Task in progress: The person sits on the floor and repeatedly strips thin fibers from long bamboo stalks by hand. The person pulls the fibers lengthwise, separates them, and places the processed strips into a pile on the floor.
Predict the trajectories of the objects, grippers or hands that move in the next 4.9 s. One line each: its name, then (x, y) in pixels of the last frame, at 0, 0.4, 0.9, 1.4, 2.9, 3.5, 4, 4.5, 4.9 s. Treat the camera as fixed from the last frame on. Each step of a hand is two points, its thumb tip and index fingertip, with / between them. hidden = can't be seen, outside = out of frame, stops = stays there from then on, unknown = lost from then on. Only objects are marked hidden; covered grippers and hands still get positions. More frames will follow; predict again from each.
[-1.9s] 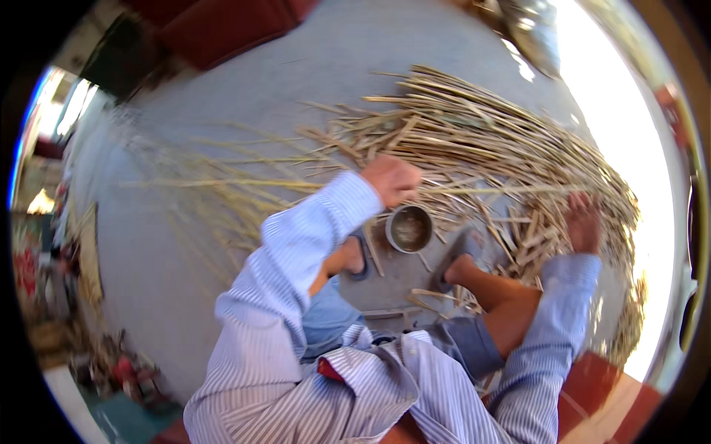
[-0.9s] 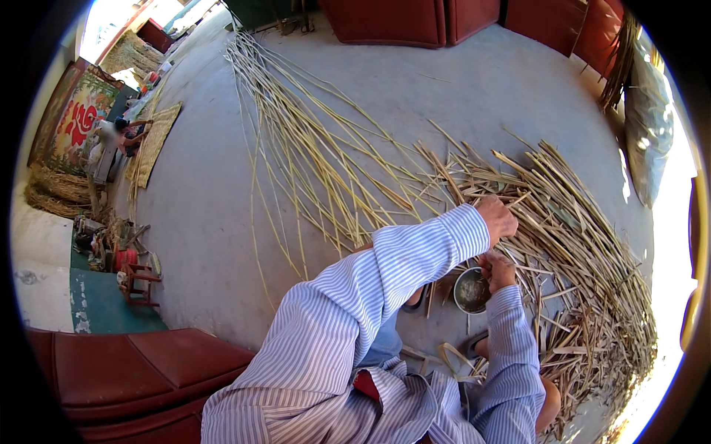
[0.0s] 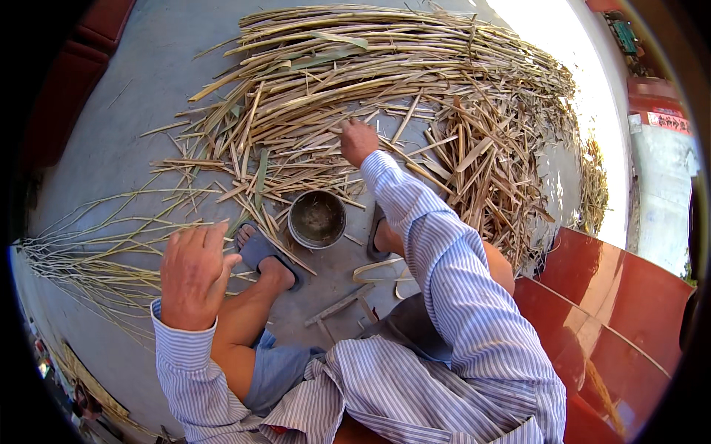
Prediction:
long tan stalk with dry sheaths: hidden hidden (370, 81) (367, 78) (512, 213) (266, 227) (362, 111) (342, 166) (401, 137)
heap of dry husks and leaf scraps: (489, 166) (489, 166) (519, 159) (519, 176) stops
left hand: (234, 259)/(222, 225) (250, 251)/(239, 215) (250, 244)/(242, 206) (260, 233)/(246, 203) (310, 165)/(291, 153) (218, 161)/(200, 153) (230, 137)/(208, 128) (191, 135)/(170, 127) (197, 154)/(177, 152)
right hand: (346, 138)/(343, 129) (394, 124)/(392, 111) (478, 168)/(482, 166) (405, 104)/(408, 85) (489, 116)/(475, 121) (446, 74)/(430, 78) (487, 95)/(470, 90) (429, 74)/(415, 77) (454, 70)/(438, 70)

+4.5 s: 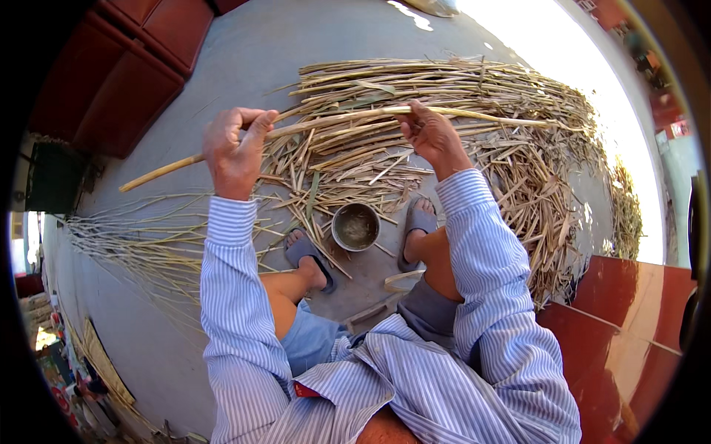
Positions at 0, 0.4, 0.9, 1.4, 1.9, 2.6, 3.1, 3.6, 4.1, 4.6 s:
long tan stalk with dry sheaths: (339, 118) (365, 112) (346, 123) (273, 142) (178, 216) (351, 131) (335, 136) (326, 136) (333, 125) (322, 121)
left hand: (279, 118)/(266, 117) (275, 137)/(263, 136) (306, 139)/(286, 142) (285, 145)/(266, 146) (319, 136)/(306, 136) (247, 165)/(235, 169) (318, 146)/(305, 141) (281, 156)/(266, 156) (279, 155)/(264, 153) (296, 136)/(285, 134)
right hand: (415, 101)/(407, 105) (431, 95)/(421, 98) (410, 98)/(396, 103) (435, 82)/(424, 90) (432, 94)/(421, 98) (422, 100)/(411, 102) (376, 108)/(364, 116) (431, 94)/(418, 95) (419, 96)/(414, 102) (451, 105)/(439, 105)

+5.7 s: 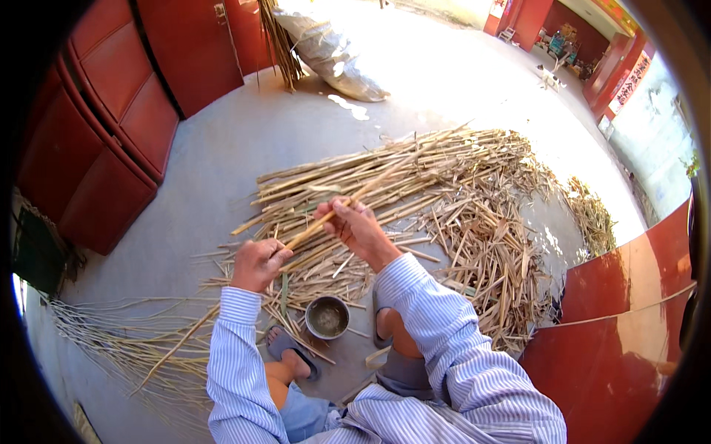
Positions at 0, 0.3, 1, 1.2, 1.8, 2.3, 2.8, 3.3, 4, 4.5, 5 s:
long tan stalk with dry sheaths: (294, 242) (285, 250) (275, 255) (273, 263) (265, 263) (273, 255) (263, 260) (282, 268) (281, 253) (277, 265) (271, 265)
left hand: (288, 254)/(279, 254) (265, 275)/(256, 277) (274, 265)/(267, 267) (267, 282)/(257, 282) (259, 276)/(252, 277) (263, 273)/(254, 273) (253, 281)/(244, 280) (277, 279)/(272, 275) (280, 257)/(273, 259) (275, 275)/(266, 276) (247, 294)/(238, 292)
right hand: (336, 201)/(328, 202) (350, 190)/(342, 194) (297, 220)/(294, 223) (313, 209)/(304, 205) (361, 177)/(354, 180) (310, 213)/(309, 217) (395, 177)/(390, 180) (326, 209)/(322, 214) (299, 246)/(312, 250) (334, 202)/(327, 203) (381, 177)/(376, 185)

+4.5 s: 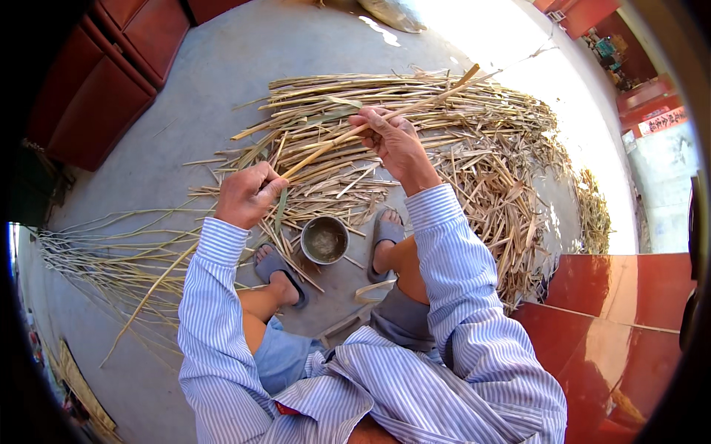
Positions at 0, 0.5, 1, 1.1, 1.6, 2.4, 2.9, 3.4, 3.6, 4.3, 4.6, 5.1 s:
long tan stalk with dry sheaths: (291, 172) (283, 171) (295, 167) (297, 163) (295, 163) (307, 156) (318, 149) (309, 153) (322, 144) (297, 157) (291, 158) (298, 151)
left hand: (286, 184)/(275, 184) (248, 204)/(238, 201) (288, 175)/(279, 176) (288, 174)/(279, 175) (287, 176)/(273, 176) (301, 166)/(291, 166) (311, 158)/(296, 161) (298, 162)/(283, 168) (323, 149)/(309, 150) (289, 161)/(271, 170) (279, 169)/(259, 177) (287, 163)/(269, 169)
right hand: (373, 111)/(363, 111) (430, 96)/(421, 105) (409, 103)/(399, 106) (368, 114)/(358, 118) (403, 99)/(400, 110) (389, 112)/(383, 109) (395, 106)/(389, 112) (395, 112)/(384, 102) (390, 107)/(383, 105) (450, 102)/(444, 93) (448, 102)/(438, 98) (399, 111)/(399, 120)

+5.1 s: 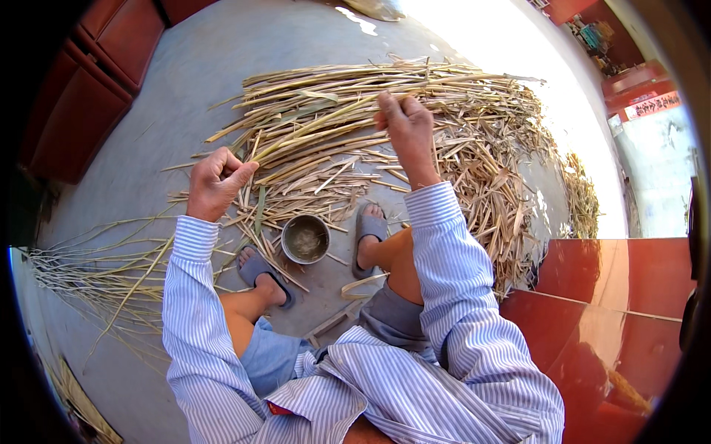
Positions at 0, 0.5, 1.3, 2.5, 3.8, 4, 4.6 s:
long tan stalk with dry sheaths: (267, 152) (263, 162) (267, 152) (264, 150) (236, 169) (220, 196) (161, 140)
left hand: (256, 166)/(239, 173) (248, 177)/(231, 184) (263, 160)/(257, 158) (258, 154)/(245, 162) (262, 164)/(249, 165) (277, 169)/(266, 167) (223, 120)/(223, 120)
right hand: (373, 103)/(374, 112) (416, 90)/(407, 88) (416, 91)/(408, 98) (373, 96)/(365, 98) (436, 103)/(420, 110) (433, 102)/(427, 105) (448, 137)/(444, 140)

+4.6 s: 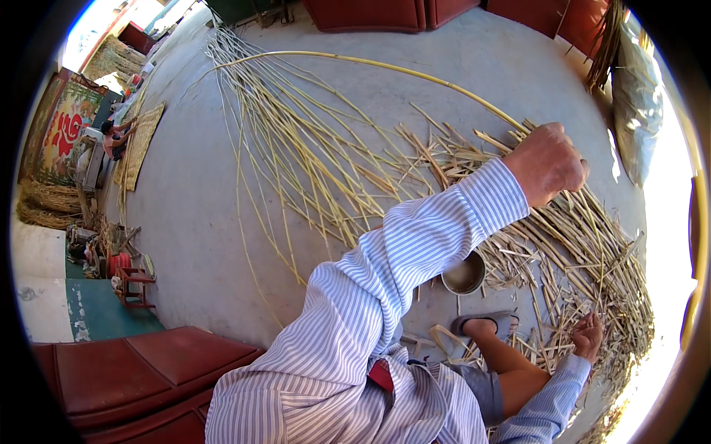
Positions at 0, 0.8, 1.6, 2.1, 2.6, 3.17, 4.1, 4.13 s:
heap of dry husks and leaf scraps: (578, 322) (578, 322) (578, 322) (551, 392) (562, 373) (563, 394) stops
left hand: (555, 167)/(559, 170) (489, 211)/(491, 195) (480, 228)/(483, 219) (491, 259)/(492, 252) (507, 300)/(508, 290) (509, 310)/(509, 301) (498, 305)/(498, 295) (498, 304)/(497, 294)
right hand: (596, 312)/(593, 311) (448, 205)/(451, 195) (502, 433)/(501, 442) (520, 434)/(514, 443) (531, 376)/(534, 377) outside (498, 434)/(502, 436) (501, 437)/(503, 440)

